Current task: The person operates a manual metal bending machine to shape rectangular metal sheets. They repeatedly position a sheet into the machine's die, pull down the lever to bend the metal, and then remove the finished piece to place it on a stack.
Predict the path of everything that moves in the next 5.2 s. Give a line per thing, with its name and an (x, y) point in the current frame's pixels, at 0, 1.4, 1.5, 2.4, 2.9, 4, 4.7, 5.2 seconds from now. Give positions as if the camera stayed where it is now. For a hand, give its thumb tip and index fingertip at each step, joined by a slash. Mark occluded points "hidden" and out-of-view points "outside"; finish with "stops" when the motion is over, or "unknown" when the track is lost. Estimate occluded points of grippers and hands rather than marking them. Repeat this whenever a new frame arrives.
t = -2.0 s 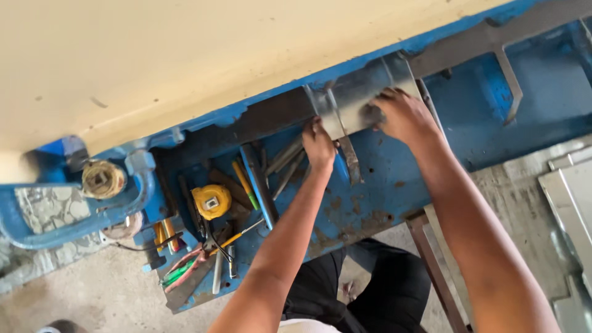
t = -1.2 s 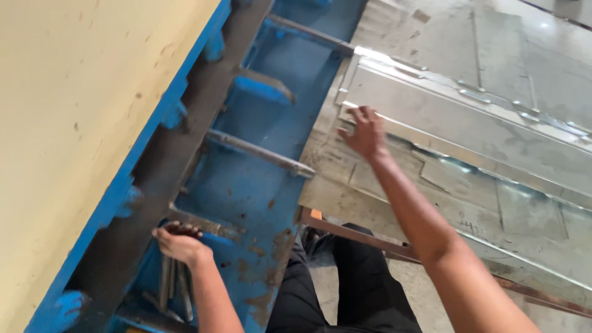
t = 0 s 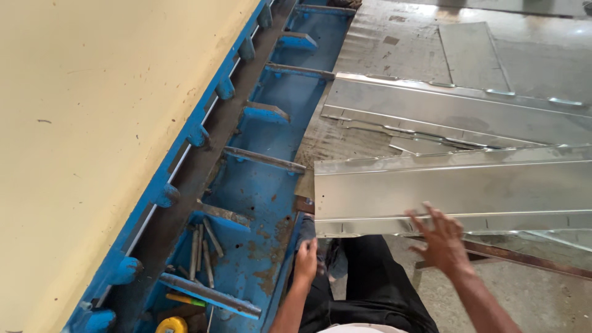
long ribbed galvanized metal sheet: (462, 192) (397, 171) (397, 171) (410, 164) (390, 168) (348, 189) (344, 211) (309, 211)
left hand: (314, 239)/(317, 244) (277, 235)/(296, 234) (312, 239)/(320, 240) (351, 192)/(346, 194) (319, 187)/(322, 193) (263, 206)/(267, 211) (252, 213)/(257, 218) (230, 208)/(237, 214)
right hand: (412, 253)/(411, 212) (378, 118)/(384, 100) (372, 127)/(377, 110) (424, 195)/(428, 175) (411, 184)/(412, 179) (373, 214)/(360, 198) (372, 234)/(356, 227) (347, 238)/(328, 228)

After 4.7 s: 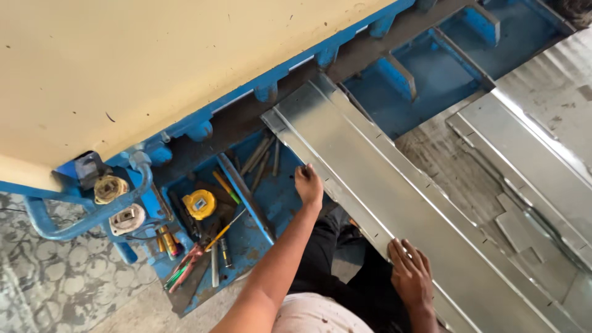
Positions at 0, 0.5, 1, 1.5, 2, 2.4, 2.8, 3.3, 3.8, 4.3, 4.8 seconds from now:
long ribbed galvanized metal sheet: (412, 222) (389, 199) (368, 188) (360, 180) (357, 174) (359, 175) (360, 176) (356, 167) (355, 166) (356, 166) (366, 173)
left hand: (309, 161)/(309, 168) (294, 144)/(295, 153) (272, 119)/(275, 126) (276, 116)/(277, 120) (275, 124)/(280, 125) (276, 122)/(279, 125) (277, 123)/(281, 127) (275, 120)/(279, 126) stops
right hand: (400, 259)/(391, 242) (375, 244)/(366, 222) (343, 213)/(335, 192) (381, 149)/(396, 131) (382, 149)/(381, 136) (382, 148)/(382, 136) (381, 144)/(381, 132) (381, 141)/(380, 129) stops

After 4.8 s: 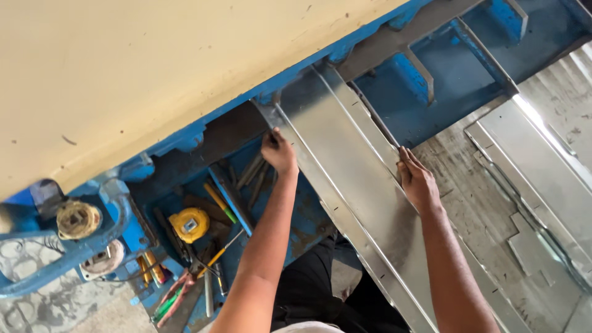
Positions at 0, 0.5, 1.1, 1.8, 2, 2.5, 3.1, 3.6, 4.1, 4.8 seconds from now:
long ribbed galvanized metal sheet: (379, 199) (379, 199) (380, 198) (365, 186) (364, 189) (363, 191) (364, 182) (361, 190) (363, 196) (372, 207)
right hand: (399, 163)/(402, 147) (399, 162)/(402, 146) (398, 162)/(400, 145) (398, 162)/(399, 147) (396, 162)/(398, 146) (363, 129)/(362, 104) (357, 129)/(360, 109) (360, 131)/(364, 113) (359, 132)/(363, 107) (425, 229)/(445, 204)

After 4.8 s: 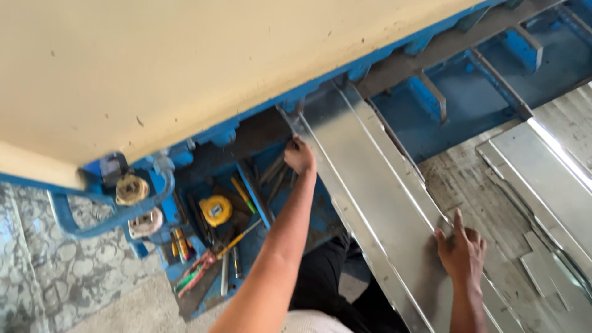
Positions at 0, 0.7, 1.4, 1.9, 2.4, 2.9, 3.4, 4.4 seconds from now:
long ribbed galvanized metal sheet: (387, 208) (383, 205) (375, 197) (374, 200) (371, 193) (370, 192) (372, 196) (377, 196)
left hand: (295, 135)/(299, 139) (316, 166)/(316, 171) (300, 136)/(297, 137) (297, 135)/(297, 139) stops
right hand: (436, 233)/(457, 210) (413, 187)/(414, 172) (394, 159)/(392, 146) (410, 144)/(416, 144) (363, 139)/(373, 118) stops

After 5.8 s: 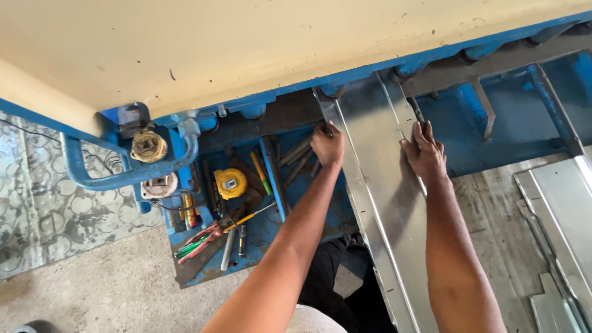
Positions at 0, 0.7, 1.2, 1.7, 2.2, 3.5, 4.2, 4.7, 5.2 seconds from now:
long ribbed galvanized metal sheet: (398, 203) (397, 208) (392, 223) (399, 197) (388, 201) (392, 198) (392, 207) stops
left hand: (330, 121)/(330, 129) (328, 122)/(327, 129) (328, 124)/(326, 131) (350, 186)/(325, 176) (345, 188)/(340, 190) (335, 145)/(335, 147) (334, 148)/(335, 150) (323, 121)/(325, 126) (325, 121)/(325, 122)
right hand: (402, 145)/(416, 123) (401, 144)/(415, 122) (408, 161)/(427, 136) (446, 232)/(464, 216) (431, 204)/(448, 189) (413, 162)/(433, 148) (398, 158)/(420, 134) stops

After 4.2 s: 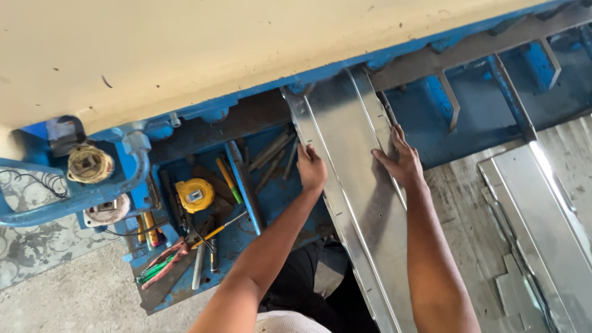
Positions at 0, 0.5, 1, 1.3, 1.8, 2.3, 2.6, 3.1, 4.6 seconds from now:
long ribbed galvanized metal sheet: (372, 203) (371, 203) (374, 204) (374, 205) (372, 196) (371, 199) (374, 205) (367, 196) (341, 204)
left hand: (310, 146)/(310, 149) (296, 119)/(298, 124) (298, 119)/(298, 120) (298, 119)/(297, 119) (298, 117)/(298, 120) (298, 117)/(298, 118) (298, 119)/(299, 119) (296, 115)/(296, 117) (292, 147)/(297, 143)
right hand: (375, 154)/(395, 127) (373, 150)/(392, 125) (373, 150)/(392, 125) (374, 149)/(391, 125) (373, 146)/(388, 123) (373, 147)/(390, 123) (374, 148)/(390, 124) (372, 147)/(386, 124) (365, 178)/(377, 157)

